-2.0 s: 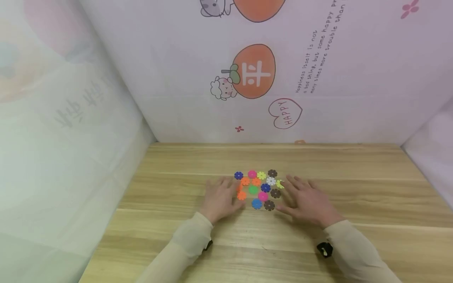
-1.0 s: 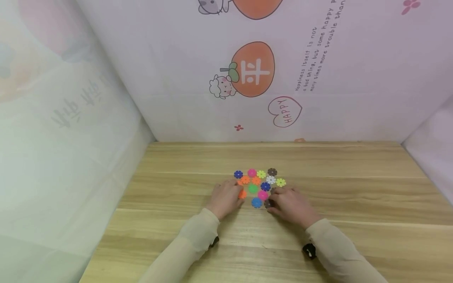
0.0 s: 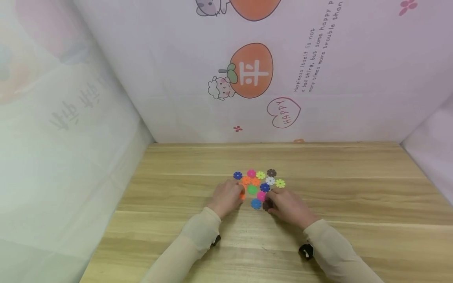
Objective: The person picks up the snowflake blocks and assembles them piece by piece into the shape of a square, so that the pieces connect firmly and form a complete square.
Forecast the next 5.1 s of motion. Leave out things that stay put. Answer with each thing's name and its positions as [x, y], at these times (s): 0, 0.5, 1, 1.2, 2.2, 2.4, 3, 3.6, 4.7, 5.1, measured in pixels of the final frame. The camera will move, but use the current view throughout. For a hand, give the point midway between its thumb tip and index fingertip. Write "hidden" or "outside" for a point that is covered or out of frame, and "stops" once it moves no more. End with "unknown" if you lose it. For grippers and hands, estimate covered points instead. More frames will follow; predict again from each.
orange snowflake block: [243, 197] [242, 195] [241, 195] [242, 195] [252, 197] [253, 198] [252, 200] [252, 201] [250, 199] [245, 198]
brown snowflake block: [267, 205] [267, 204] [268, 204] [268, 201] [263, 197] [263, 198] [262, 200] [262, 201] [258, 198] [253, 198]
left hand: [247, 198] [247, 198] [247, 197] [250, 198] [258, 196] [259, 196] [258, 198] [257, 200] [256, 197] [252, 197]
right hand: [272, 207] [271, 206] [270, 207] [269, 205] [266, 200] [266, 201] [266, 203] [265, 204] [262, 202] [259, 201]

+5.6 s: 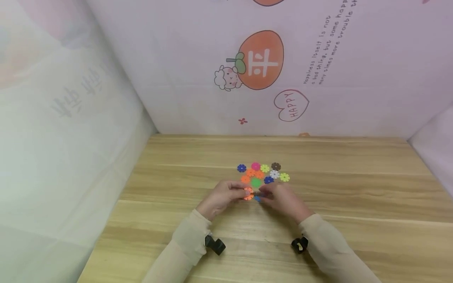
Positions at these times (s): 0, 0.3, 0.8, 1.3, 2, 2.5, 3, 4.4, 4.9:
orange snowflake block: [248, 194] [248, 194] [247, 193] [247, 193] [248, 194] [247, 196] [247, 195] [251, 198] [251, 203]
light blue snowflake block: [257, 198] [257, 198] [257, 197] [258, 196] [260, 197] [261, 195] [262, 192] [267, 199] [268, 200]

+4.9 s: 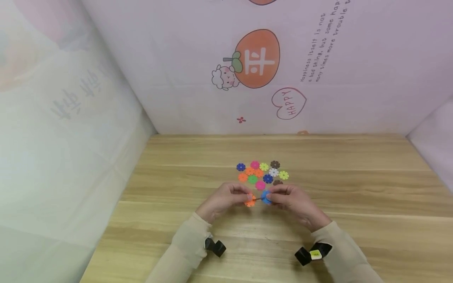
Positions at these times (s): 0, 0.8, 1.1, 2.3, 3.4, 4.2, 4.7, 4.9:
orange snowflake block: [250, 201] [245, 214] [246, 217] [244, 216] [249, 218] [252, 221] [254, 222] [253, 224]
brown snowflake block: [258, 199] [252, 208] [252, 210] [247, 209] [250, 210] [255, 212] stops
light blue snowflake block: [266, 197] [260, 204] [258, 203] [251, 201] [253, 200] [258, 202] stops
yellow snowflake block: [284, 175] [284, 175] [284, 175] [282, 175] [289, 181] [270, 188] [266, 195] [265, 196]
left hand: [257, 196] [262, 202] [260, 202] [255, 199] [257, 200] [262, 201] stops
right hand: [270, 196] [264, 200] [266, 194] [286, 174] [292, 180] [274, 188] [269, 196] [269, 196]

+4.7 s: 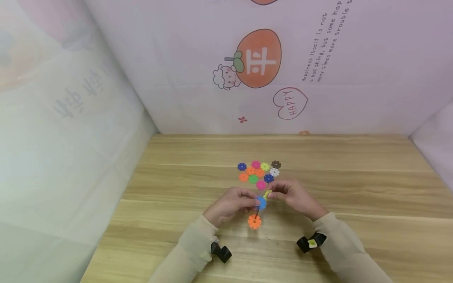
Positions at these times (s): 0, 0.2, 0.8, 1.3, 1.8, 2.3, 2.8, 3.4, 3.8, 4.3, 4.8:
yellow snowflake block: [268, 195] [267, 195] [263, 202] [262, 202] [257, 197] [254, 194] [255, 193] [256, 194] [256, 194] [259, 197] [258, 199]
brown snowflake block: [279, 184] [279, 184] [279, 184] [279, 184] [279, 184] [279, 184] [277, 184] [280, 184] [277, 183] [271, 184] [265, 189]
right hand: [271, 195] [270, 196] [268, 202] [266, 202] [270, 187] [277, 177] [282, 184] [282, 185] [280, 184] [272, 182] [266, 188]

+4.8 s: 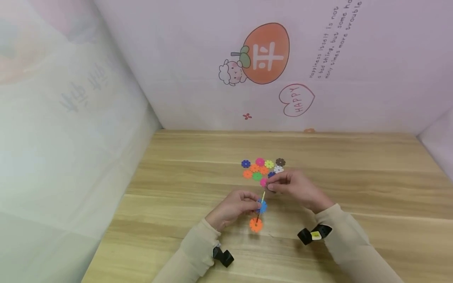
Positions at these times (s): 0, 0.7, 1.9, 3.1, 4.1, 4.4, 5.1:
orange snowflake block: [256, 225] [254, 227] [251, 232] [258, 233] [258, 240] stops
brown snowflake block: [258, 217] [257, 219] [255, 226] [258, 226] [258, 231] stops
light blue snowflake block: [262, 207] [262, 209] [262, 217] [260, 217] [258, 220] stops
yellow snowflake block: [263, 197] [265, 200] [265, 208] [261, 207] [258, 210] stops
brown snowflake block: [270, 187] [271, 190] [267, 199] [262, 197] [259, 201] stops
left hand: [266, 204] [267, 207] [266, 215] [268, 200] [265, 201] stops
right hand: [271, 186] [271, 189] [268, 199] [264, 195] [271, 183] [269, 183] [267, 180]

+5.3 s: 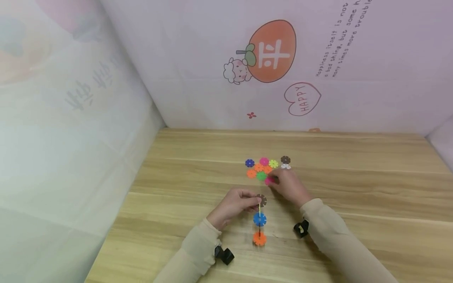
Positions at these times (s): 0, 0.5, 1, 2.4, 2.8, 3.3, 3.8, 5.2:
orange snowflake block: [260, 239] [260, 240] [259, 239] [261, 235] [261, 236] [261, 236] [260, 238] [272, 239]
pink snowflake block: [269, 181] [270, 182] [272, 185] [276, 195] [274, 195] [274, 196] [273, 197] [267, 200]
right hand: [272, 181] [272, 183] [273, 187] [279, 197] [278, 198] [277, 199] [275, 200] [271, 202]

